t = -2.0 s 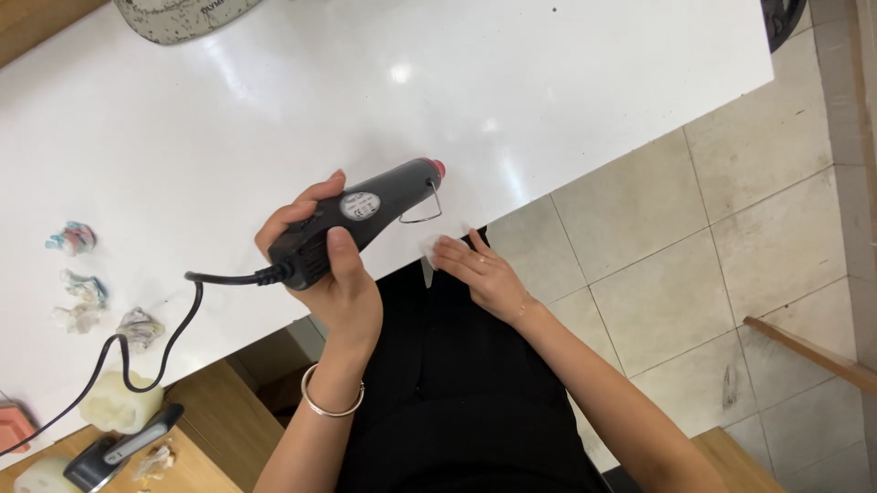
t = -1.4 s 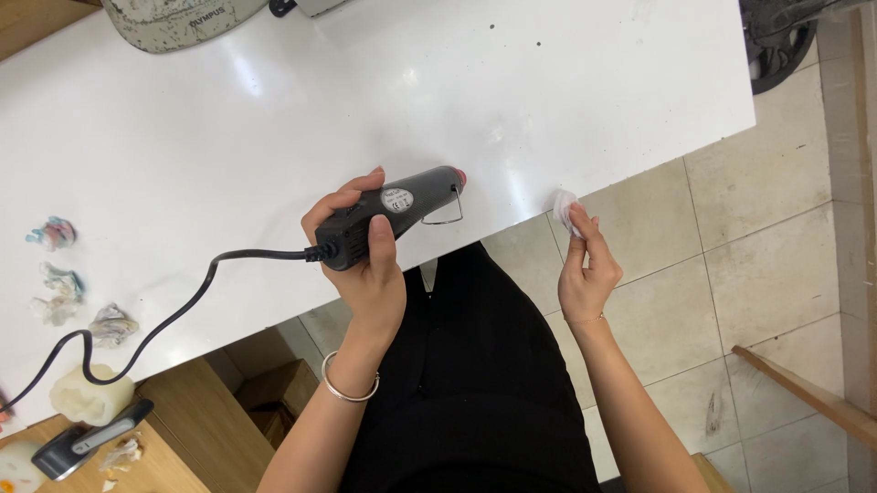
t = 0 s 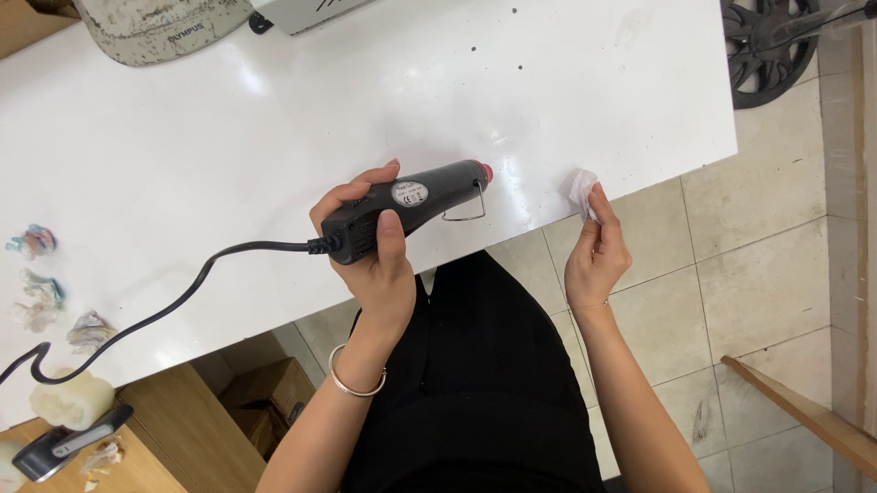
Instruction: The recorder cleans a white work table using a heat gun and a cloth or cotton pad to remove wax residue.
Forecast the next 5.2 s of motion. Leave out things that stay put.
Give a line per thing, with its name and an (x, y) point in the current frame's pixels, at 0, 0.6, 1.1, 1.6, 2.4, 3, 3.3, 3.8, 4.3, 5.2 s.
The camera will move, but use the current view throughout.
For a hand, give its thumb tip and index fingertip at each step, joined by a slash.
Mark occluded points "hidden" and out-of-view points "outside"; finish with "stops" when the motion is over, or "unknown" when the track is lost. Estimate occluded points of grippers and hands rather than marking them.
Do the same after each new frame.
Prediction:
black heat gun with red nozzle: (404, 207) (387, 221) (249, 242) (229, 242) (342, 215) (434, 199) (443, 189) (401, 161) (195, 160) (305, 153)
white wiping tissue: (584, 192) (519, 160) (553, 112) (547, 140) (586, 231) (632, 202) (635, 194) (590, 164) (380, 196) (625, 98)
left hand: (391, 209)/(363, 190) (366, 223)/(340, 204) (202, 253)/(177, 240) (187, 259)/(167, 246) (323, 216)/(299, 206) (417, 202)/(390, 187) (423, 191)/(396, 177) (380, 164)/(353, 150) (150, 172)/(124, 161) (273, 155)/(250, 144)
right hand: (592, 211)/(589, 192) (531, 195)/(514, 169) (554, 154)/(540, 121) (541, 187)/(523, 163) (593, 253)/(590, 230) (640, 224)/(635, 202) (644, 216)/(639, 194) (598, 192)/(590, 167) (411, 216)/(379, 203) (636, 131)/(624, 99)

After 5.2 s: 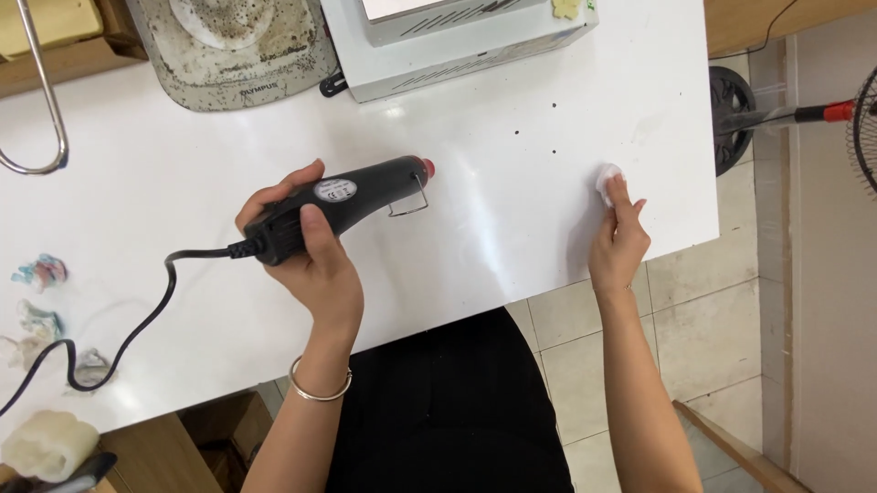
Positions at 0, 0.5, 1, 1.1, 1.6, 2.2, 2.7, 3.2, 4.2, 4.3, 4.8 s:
black heat gun with red nozzle: (336, 205) (417, 188) (455, 161) (458, 155) (452, 136) (441, 127) (456, 114) (322, 165) (226, 215) (254, 208) (365, 172)
white wiping tissue: (606, 181) (646, 188) (641, 190) (640, 189) (636, 186) (632, 182) (605, 137) (477, 93) (525, 98) (407, 166) (467, 211)
left hand: (307, 206)/(285, 193) (396, 186)/(373, 172) (440, 162)/(414, 148) (441, 153)/(415, 139) (437, 134)/(412, 123) (433, 126)/(405, 115) (444, 110)/(417, 97) (289, 168)/(268, 164) (178, 226)/(160, 219) (205, 214)/(183, 210) (331, 174)/(307, 159)
right hand: (614, 210)/(605, 181) (652, 207)/(649, 187) (649, 207)/(645, 188) (647, 207)/(644, 187) (644, 202)/(642, 183) (641, 200)/(638, 179) (620, 160)/(614, 135) (490, 139)/(472, 93) (523, 144)/(518, 101) (432, 199)/(403, 172) (500, 231)/(468, 216)

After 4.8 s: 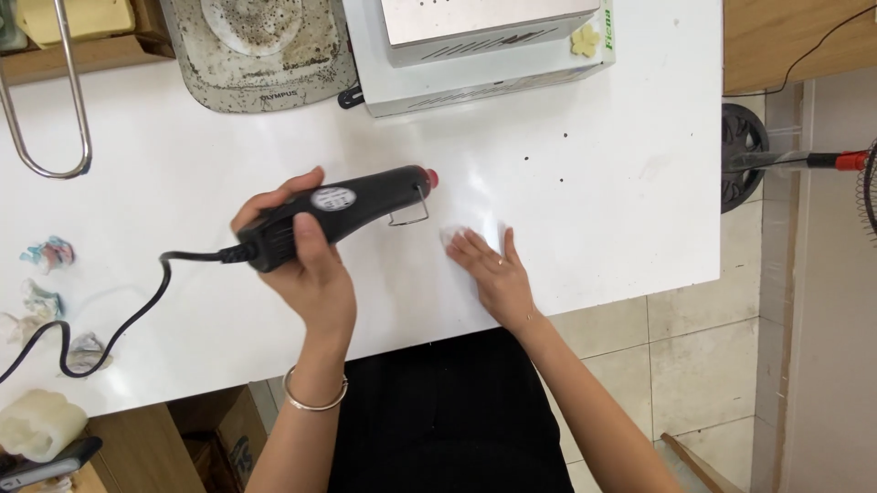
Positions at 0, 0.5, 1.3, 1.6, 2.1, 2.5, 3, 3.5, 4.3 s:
black heat gun with red nozzle: (334, 214) (430, 202) (387, 235) (240, 285) (116, 322) (85, 318) (99, 313) (229, 322) (404, 355)
white wiping tissue: (452, 240) (587, 246) (566, 190) (359, 250) (320, 266) (358, 181) (403, 200) (466, 227) (577, 280)
left hand: (298, 216)/(276, 198) (420, 199)/(393, 182) (370, 235)/(346, 221) (191, 299)/(167, 286) (46, 343)/(36, 330) (16, 336)/outside (25, 326)/(9, 310) (173, 326)/(162, 313) (372, 356)/(351, 332)
right hand: (484, 262)/(452, 245) (596, 272)/(581, 254) (575, 221)/(560, 198) (396, 258)/(360, 245) (355, 284)/(318, 274) (379, 214)/(351, 189) (419, 233)/(393, 205) (478, 265)/(463, 231) (584, 301)/(568, 287)

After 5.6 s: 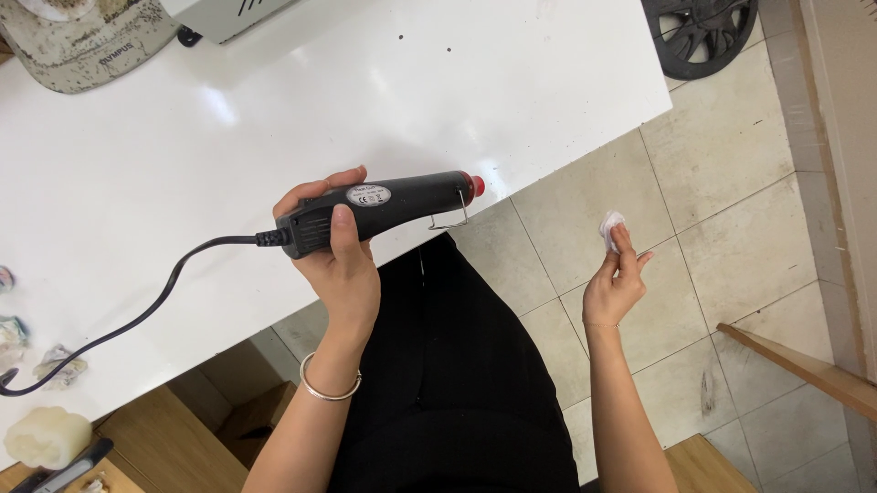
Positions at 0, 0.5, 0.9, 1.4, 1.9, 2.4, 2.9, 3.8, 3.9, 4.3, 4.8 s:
black heat gun with red nozzle: (375, 210) (388, 196) (388, 176) (371, 168) (377, 157) (395, 154) (389, 138) (381, 133) (381, 134) (349, 152) (314, 171)
white wiping tissue: (612, 229) (603, 224) (558, 179) (558, 123) (493, 154) (565, 252) (553, 256) (562, 144) (561, 148) (476, 146) (481, 188)
left hand: (345, 208)/(324, 186) (356, 193)/(335, 174) (351, 175)/(323, 142) (331, 171)/(304, 143) (336, 161)/(309, 130) (356, 153)/(329, 122) (349, 133)/(326, 103) (341, 127)/(316, 97) (340, 127)/(318, 100) (307, 152)/(289, 129) (269, 179)/(241, 151)
right hand: (615, 246)/(609, 229) (608, 243)/(603, 222) (567, 202)/(559, 181) (568, 149)/(551, 125) (510, 183)/(485, 163) (577, 264)/(574, 251) (575, 260)/(574, 249) (561, 150)/(562, 147) (550, 164)/(553, 154) (477, 145)/(474, 143) (489, 183)/(487, 183)

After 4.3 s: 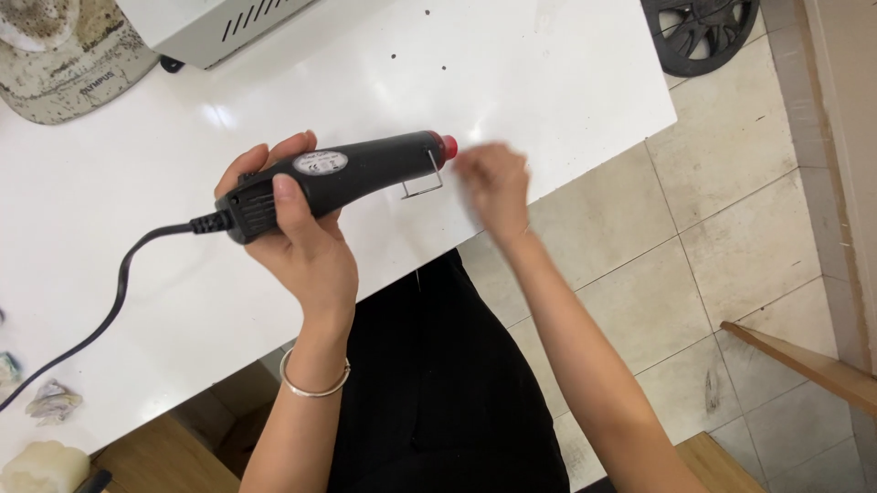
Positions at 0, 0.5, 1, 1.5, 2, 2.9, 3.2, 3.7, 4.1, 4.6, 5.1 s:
black heat gun with red nozzle: (332, 178) (296, 197) (272, 165) (254, 158) (313, 169) (345, 110) (338, 101) (339, 110) (320, 114) (291, 83) (321, 122)
white wiping tissue: (463, 164) (468, 206) (505, 140) (465, 248) (560, 210) (572, 180) (526, 116) (523, 124) (519, 157) (504, 169) (542, 172)
left hand: (289, 180)/(270, 157) (249, 207)/(221, 179) (219, 174)/(200, 153) (204, 160)/(187, 138) (266, 167)/(251, 152) (297, 113)/(279, 102) (290, 103)/(270, 90) (290, 112)/(273, 99) (267, 118)/(253, 106) (234, 95)/(228, 83) (267, 126)/(254, 112)
right hand: (464, 164)/(461, 162) (476, 201)/(474, 201) (509, 142)/(511, 145) (477, 253)/(477, 246) (575, 210)/(577, 204) (572, 183)/(574, 177) (532, 121)/(533, 115) (531, 124)/(523, 127) (533, 153)/(516, 160) (515, 163)/(503, 171) (562, 167)/(543, 173)

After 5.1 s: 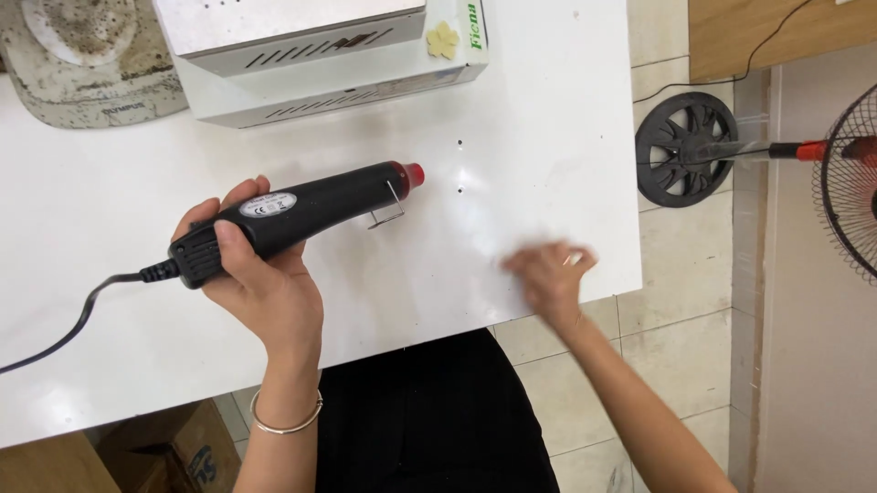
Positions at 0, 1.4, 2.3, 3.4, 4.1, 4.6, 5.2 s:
black heat gun with red nozzle: (288, 219) (256, 285) (3, 409) outside outside outside outside
white wiping tissue: (508, 263) (573, 229) (474, 281) (186, 386) (266, 467) (250, 467) (234, 458)
left hand: (226, 223)/(215, 200) (171, 294)/(183, 267) outside outside outside outside outside
right hand: (527, 262)/(509, 265) (571, 240)/(569, 243) (480, 282)/(478, 290) (196, 387)/(193, 393) (267, 470)/(270, 471) (252, 470)/(258, 467) (237, 462)/(244, 458)

